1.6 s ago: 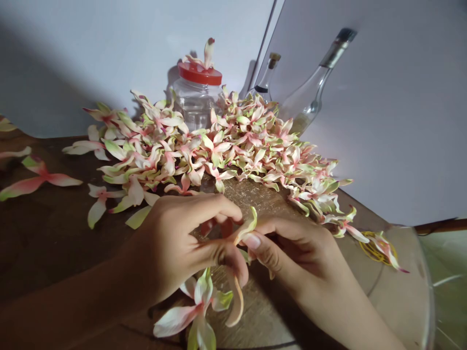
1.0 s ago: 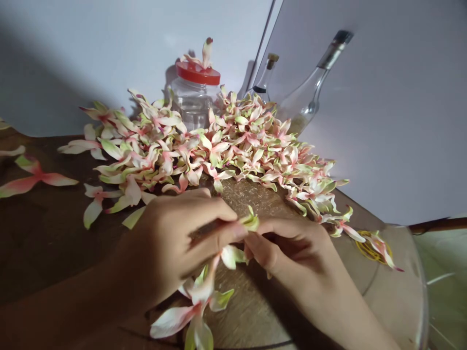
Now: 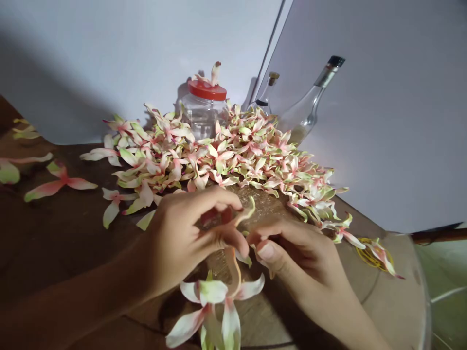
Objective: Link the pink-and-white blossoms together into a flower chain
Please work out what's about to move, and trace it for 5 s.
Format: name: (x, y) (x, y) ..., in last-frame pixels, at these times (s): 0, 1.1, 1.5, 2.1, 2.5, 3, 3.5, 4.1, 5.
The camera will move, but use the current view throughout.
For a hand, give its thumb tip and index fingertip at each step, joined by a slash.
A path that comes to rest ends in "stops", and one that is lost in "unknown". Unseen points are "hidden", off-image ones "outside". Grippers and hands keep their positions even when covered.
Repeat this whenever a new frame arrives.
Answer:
stack of pink-and-white blossoms: (231, 236) (238, 219) (203, 175) (244, 238) (243, 234) (248, 226) (233, 200) (218, 179) (248, 241)
pink-and-white three-petal blossom: hidden (261, 227) (303, 219) (258, 248) (257, 250) (263, 238) (250, 260) (228, 271) (228, 271)
pink-and-white three-petal blossom: hidden hidden hidden hidden hidden hidden hidden (257, 278) (214, 318)
left hand: (245, 227)/(240, 220) (243, 209)/(240, 220) (205, 168)/(200, 172) (251, 230)/(254, 230) (246, 225)/(251, 222) (250, 219)/(251, 218) (236, 196)/(236, 194) (223, 178)/(221, 178) (255, 239)/(254, 236)
right hand: (248, 245)/(245, 255) (256, 235)/(248, 244) (311, 215)/(317, 224) (255, 228)/(251, 238) (256, 226)/(250, 230) (265, 231)/(259, 238) (288, 232)/(280, 251) (272, 240)/(271, 247) (253, 231)/(251, 245)

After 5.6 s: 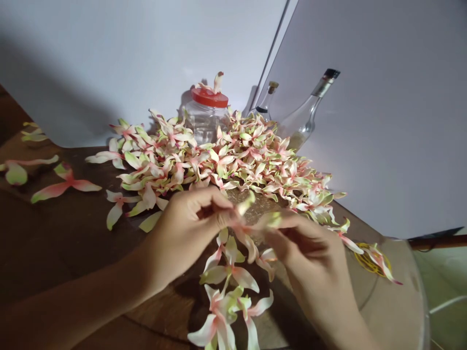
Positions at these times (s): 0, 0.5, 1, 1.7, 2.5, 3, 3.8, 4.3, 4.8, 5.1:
stack of pink-and-white blossoms: (238, 222) (241, 221) (248, 238) (206, 182) (247, 238) (244, 233) (243, 230) (218, 187) (250, 232) (246, 233)
pink-and-white three-petal blossom: (263, 224) (241, 300) stops
pink-and-white three-petal blossom: hidden hidden hidden (281, 231) (257, 310) stops
pink-and-white three-petal blossom: hidden hidden hidden hidden hidden hidden hidden (264, 240) (237, 274) (237, 274)
left hand: (240, 208)/(235, 219) (245, 218)/(241, 219) (251, 232)/(251, 238) (213, 177)/(208, 186) (254, 231)/(252, 233) (250, 223)/(243, 232) (248, 225)/(244, 236) (219, 177)/(218, 191) (253, 228)/(250, 232) (253, 227)/(251, 234)
right hand: (268, 229)/(265, 236) (258, 228)/(255, 242) (253, 232)/(250, 238) (298, 225)/(295, 230) (252, 233)/(251, 239) (255, 229)/(257, 248) (251, 227)/(247, 233) (278, 221)/(278, 239) (254, 228)/(249, 233) (253, 227)/(244, 223)

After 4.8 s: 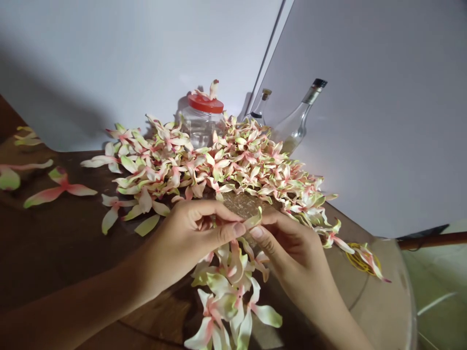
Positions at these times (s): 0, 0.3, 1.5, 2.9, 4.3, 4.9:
stack of pink-and-white blossoms: (244, 233) (240, 234) (197, 178) (246, 236) (247, 236) (239, 225)
pink-and-white three-petal blossom: hidden hidden (300, 221) (227, 262) stops
left hand: (247, 229)/(244, 233) (247, 228)/(245, 235) (198, 169)/(198, 176) (244, 230)/(246, 232) (247, 233)/(247, 241) (234, 215)/(234, 228)
right hand: (248, 229)/(244, 234) (247, 228)/(239, 225) (308, 215)/(312, 230) (244, 233)/(243, 238) (247, 232)/(243, 236) (255, 237)/(255, 249)

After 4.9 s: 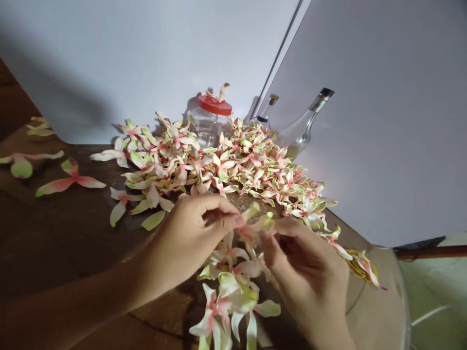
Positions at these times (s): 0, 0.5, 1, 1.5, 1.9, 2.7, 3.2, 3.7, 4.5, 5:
stack of pink-and-white blossoms: (244, 225) (226, 192) (232, 272) (232, 272) (232, 272) (232, 272) hidden hidden hidden hidden
curled pink-and-green blossom stack: (259, 262) (259, 262) (266, 256) (296, 218) (255, 224) (246, 232) (261, 243) (262, 265) (274, 271) (318, 270)
pink-and-white three-petal blossom: (261, 228) (221, 253) hidden hidden hidden hidden hidden hidden hidden hidden
left hand: (240, 214)/(240, 227) (225, 183)/(222, 195) (243, 213)/(240, 226) (236, 209)/(237, 224) (248, 222)/(252, 208) (250, 224)/(250, 236) (255, 242)/(253, 256) (252, 258)/(268, 213) (271, 281)/(285, 260) (300, 251)/(318, 256)
right hand: (260, 237)/(260, 248) (272, 257)/(266, 261) (272, 252)/(271, 254) (277, 226)/(284, 222) (246, 252)/(253, 237) (256, 236)/(251, 245) (252, 243)/(253, 238) (261, 256)/(263, 271) (268, 224)/(269, 260) (305, 214)/(291, 254)

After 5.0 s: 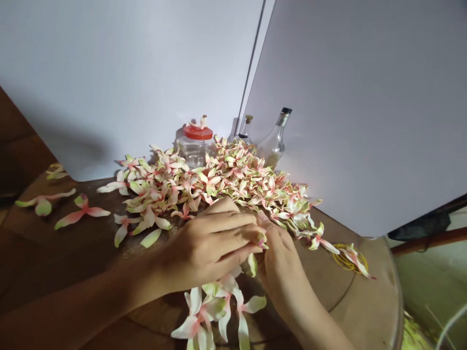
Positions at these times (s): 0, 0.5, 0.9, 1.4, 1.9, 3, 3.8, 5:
curled pink-and-green blossom stack: (255, 251) (241, 233) (253, 261) (255, 275) (239, 240) (237, 239) (236, 237) (207, 202)
left hand: (252, 242)/(263, 243) (233, 235)/(234, 249) (233, 258)/(233, 279) (242, 272)/(237, 296) (242, 239)/(241, 254) (241, 239)/(247, 245) (243, 236)/(240, 249) (210, 195)/(211, 215)
right hand: (256, 214)/(254, 248) (249, 237)/(254, 239) (238, 274)/(255, 270) (246, 282)/(243, 289) (241, 235)/(256, 248) (237, 237)/(254, 248) (241, 233)/(251, 241) (285, 226)/(283, 244)

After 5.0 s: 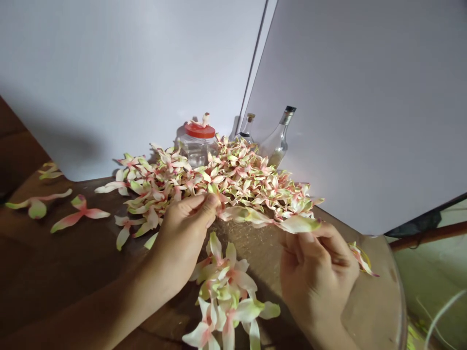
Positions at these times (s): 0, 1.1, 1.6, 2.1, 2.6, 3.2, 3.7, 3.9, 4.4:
curled pink-and-green blossom stack: (217, 202) (252, 228) (253, 232) (250, 230) stops
left hand: (221, 196)/(221, 216) (248, 226)/(245, 232) (250, 231)/(246, 245) (246, 226)/(237, 248) (251, 230)/(249, 243) (253, 228)/(249, 244) (250, 227)/(237, 248) stops
right hand: (300, 227)/(298, 246) (266, 224)/(261, 232) (254, 231)/(250, 237) stops

